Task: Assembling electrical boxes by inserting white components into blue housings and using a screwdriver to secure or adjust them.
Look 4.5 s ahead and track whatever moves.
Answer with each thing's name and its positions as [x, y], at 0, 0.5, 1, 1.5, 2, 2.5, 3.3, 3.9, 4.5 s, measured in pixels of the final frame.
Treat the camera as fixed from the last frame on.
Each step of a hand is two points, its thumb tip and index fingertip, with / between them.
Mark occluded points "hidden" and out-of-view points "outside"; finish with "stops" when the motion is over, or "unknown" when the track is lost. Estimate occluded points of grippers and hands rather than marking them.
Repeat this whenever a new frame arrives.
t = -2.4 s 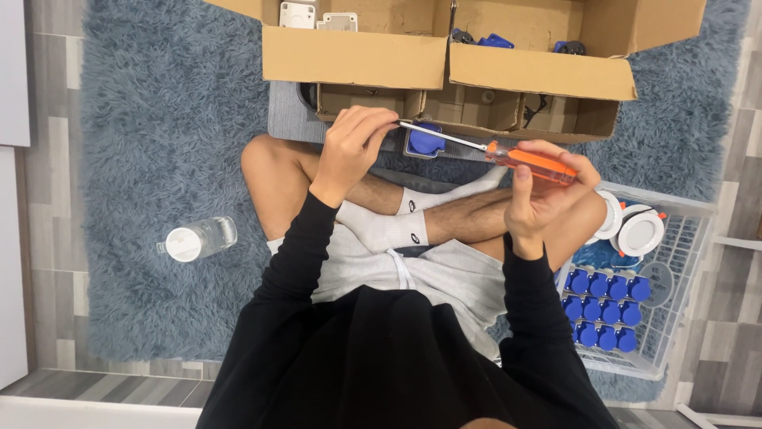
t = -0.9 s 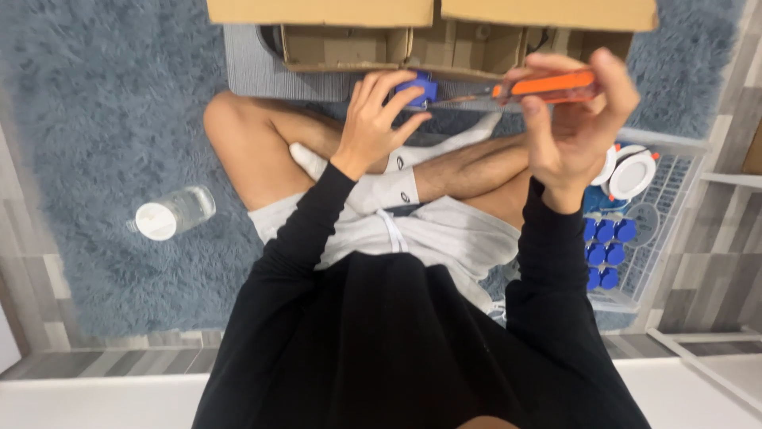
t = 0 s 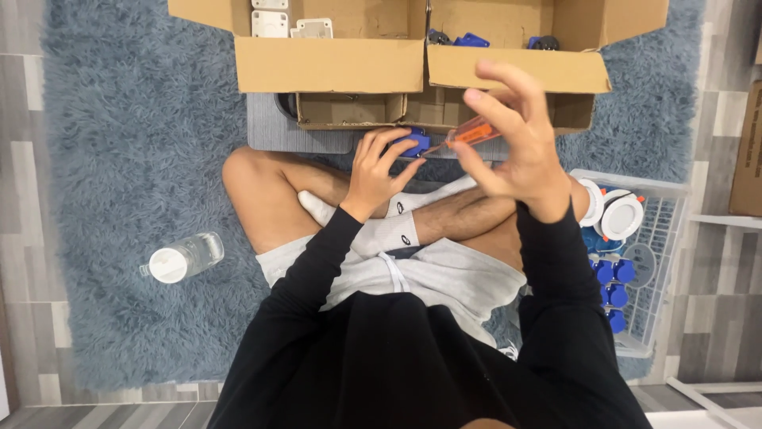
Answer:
right hand: [449, 139]/[465, 87] [447, 139]/[458, 102] [453, 138]/[465, 81] [442, 131]/[465, 89] [477, 155]/[466, 95] [440, 122]/[460, 87] [439, 135]/[457, 86] [459, 148]/[435, 96] [429, 122]/[444, 91]

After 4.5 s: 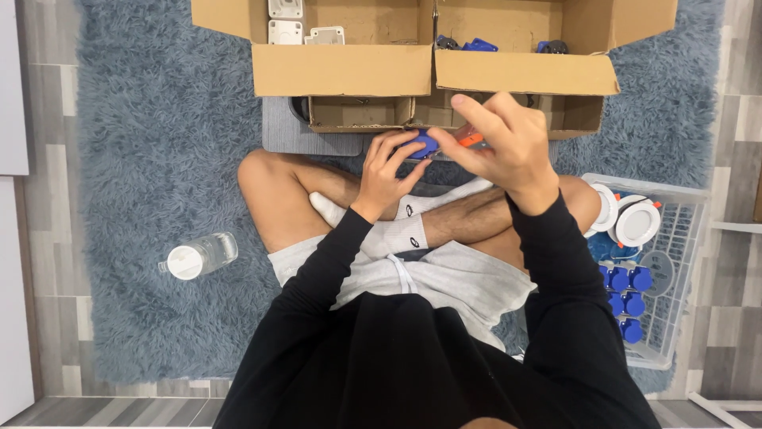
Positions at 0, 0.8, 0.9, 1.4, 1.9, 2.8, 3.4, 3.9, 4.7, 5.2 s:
orange-handled screwdriver: [468, 138] [465, 138] [472, 130] [464, 145] [493, 142] [445, 117] [492, 164] [473, 199] [483, 216] [478, 212]
left hand: [428, 157]/[424, 143] [427, 158]/[424, 143] [426, 157]/[424, 141] [427, 164]/[423, 148] [428, 162]/[423, 147] [429, 161]/[425, 143] [370, 155]/[367, 130] [367, 187]/[372, 176] [387, 221]/[391, 217] [392, 230]/[394, 219]
right hand: [437, 125]/[450, 94] [450, 137]/[457, 104] [450, 128]/[465, 99] [461, 156]/[458, 119] [488, 141]/[529, 111] [446, 121]/[470, 108] [514, 171]/[545, 162] [498, 202]/[527, 191] [496, 219]/[527, 201] [488, 215]/[527, 184]

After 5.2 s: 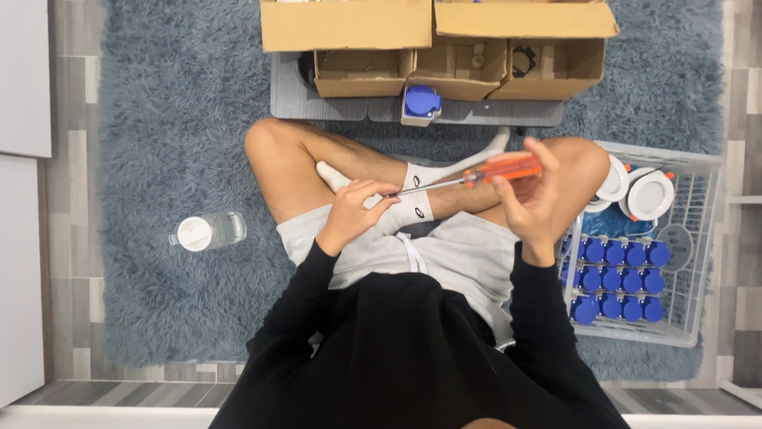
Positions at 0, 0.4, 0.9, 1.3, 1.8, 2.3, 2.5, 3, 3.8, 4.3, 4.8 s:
orange-handled screwdriver: [482, 173] [454, 155] [405, 108] [398, 88] [409, 70] [408, 61] [414, 68] [420, 72] [423, 67] stops
left hand: [399, 200]/[401, 188] [439, 185]/[443, 148] [417, 126]/[396, 81] [399, 82]/[367, 52] [419, 75]/[399, 48] [430, 73]/[413, 37] [419, 69]/[426, 32] [423, 72]/[438, 41] [433, 77]/[439, 41] stops
right hand: [493, 176]/[529, 139] [437, 162]/[473, 123] [447, 120]/[473, 84] [421, 134]/[432, 105] [424, 129]/[432, 105] [426, 131]/[434, 105] stops

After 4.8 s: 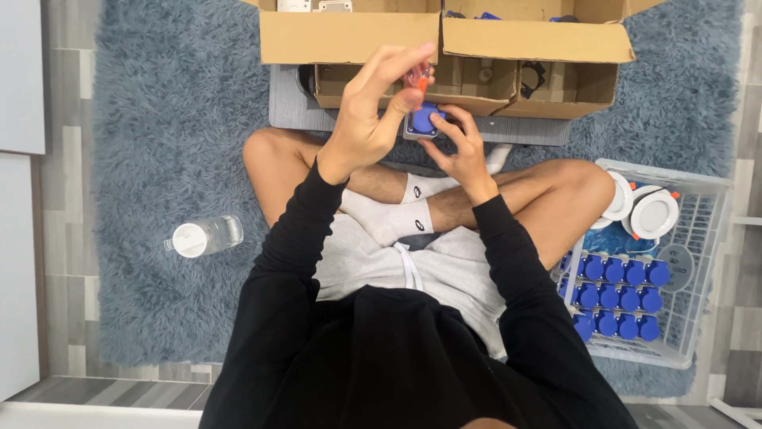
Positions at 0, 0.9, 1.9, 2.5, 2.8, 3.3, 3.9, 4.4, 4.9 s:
orange-handled screwdriver: [419, 80] [416, 88] [418, 94] [417, 86] [416, 98] [416, 94] [422, 92] stops
left hand: [423, 91]/[432, 50] [436, 106]/[435, 66] [431, 107]/[425, 85] [423, 95]/[433, 60] [439, 109]/[439, 71] [438, 105]/[433, 64] [428, 102]/[435, 66] stops

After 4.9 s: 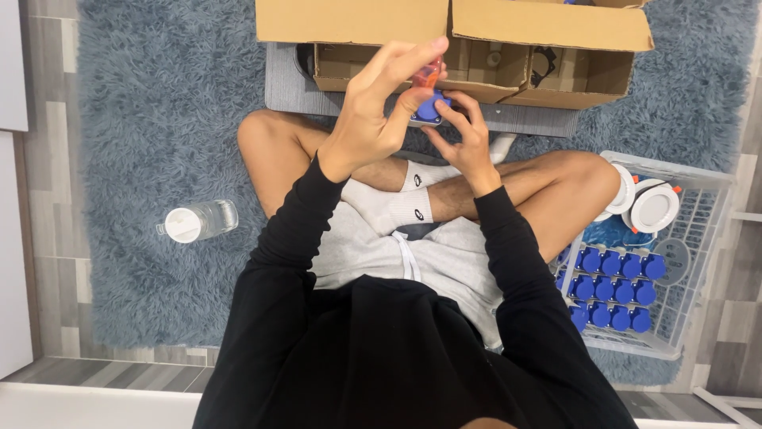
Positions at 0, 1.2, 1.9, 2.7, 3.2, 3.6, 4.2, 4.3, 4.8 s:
orange-handled screwdriver: [429, 75] [261, 39] [306, 45] [296, 140] [330, 167] [330, 167] [330, 161] [332, 156] [285, 119]
left hand: [432, 88]/[442, 45] [288, 45]/[199, 13] [327, 53]/[275, 19] [303, 143]/[195, 126] [340, 174]/[255, 147] [339, 172]/[254, 145] [344, 168]/[265, 132] [342, 165]/[264, 127] [303, 122]/[207, 91]
right hand: [425, 129]/[435, 103] [424, 128]/[434, 103] [416, 132]/[424, 109] [420, 154]/[426, 121] [435, 166]/[426, 152] [434, 168]/[430, 157] [415, 180]/[415, 171] [413, 180]/[413, 170] [400, 135]/[403, 115]

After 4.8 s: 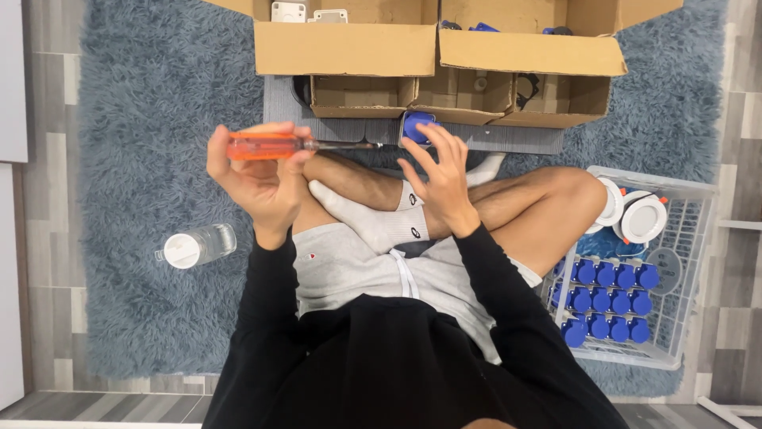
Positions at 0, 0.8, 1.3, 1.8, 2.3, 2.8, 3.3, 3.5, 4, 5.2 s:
orange-handled screwdriver: [290, 145] [345, 88] [394, 65] [401, 76] [407, 88] [408, 89] [415, 90] [415, 92] [414, 91] [424, 87]
left hand: [306, 148]/[218, 123] [369, 96]/[321, 61] [416, 88]/[392, 33] [402, 71]/[407, 30] [413, 88]/[424, 45] [415, 88]/[425, 47] [418, 92]/[431, 50] [431, 105]/[434, 61] [434, 106]/[434, 62] [443, 103]/[443, 59]
right hand: [399, 156]/[401, 137] [401, 145]/[407, 143] [401, 143]/[407, 143] [404, 143]/[415, 152] [407, 146]/[419, 158] stops

